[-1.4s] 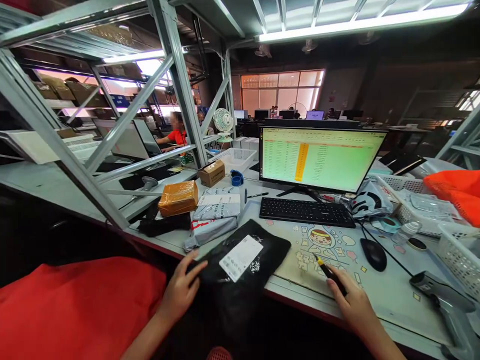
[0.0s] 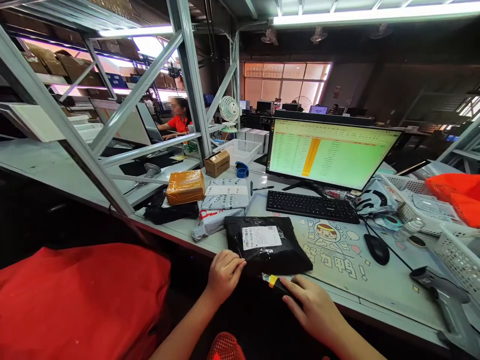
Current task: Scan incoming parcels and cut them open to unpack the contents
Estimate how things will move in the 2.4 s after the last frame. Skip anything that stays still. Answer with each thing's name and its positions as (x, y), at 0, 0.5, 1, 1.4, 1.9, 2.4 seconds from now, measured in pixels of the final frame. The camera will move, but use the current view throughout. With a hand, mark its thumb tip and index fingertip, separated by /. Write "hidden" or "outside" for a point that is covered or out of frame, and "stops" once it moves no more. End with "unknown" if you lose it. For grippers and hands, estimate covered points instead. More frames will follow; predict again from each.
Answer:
black plastic parcel with white label: (265, 245) (275, 247) (274, 247) (279, 244) (293, 260) (287, 254)
yellow and black utility knife: (283, 287) (287, 279) (369, 275) (372, 277) stops
left hand: (243, 261)/(244, 264) (257, 263)/(256, 272) (268, 263)/(264, 264) (271, 252)/(265, 258) (275, 255)/(275, 243) (254, 225)/(261, 223)
right hand: (286, 297)/(279, 280) (291, 284)/(284, 267) (338, 264)/(337, 256) (277, 272)/(281, 276) (298, 283)/(301, 290) (312, 286)/(314, 298)

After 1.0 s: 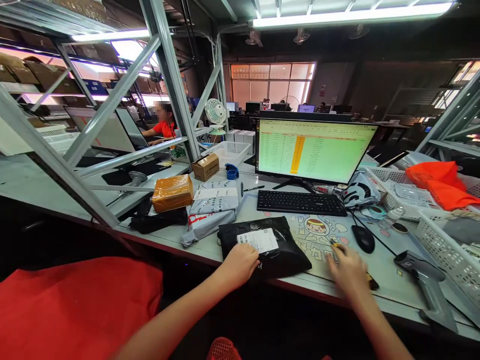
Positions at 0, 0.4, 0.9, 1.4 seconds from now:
black plastic parcel with white label: (264, 246) (268, 243) (281, 257) (276, 252)
left hand: (258, 262)/(254, 264) (260, 251)/(255, 258) (264, 254)/(263, 242) (242, 226)/(250, 223)
right hand: (326, 257)/(326, 249) (267, 270)/(271, 274) (288, 279)/(291, 286) (302, 281)/(303, 292)

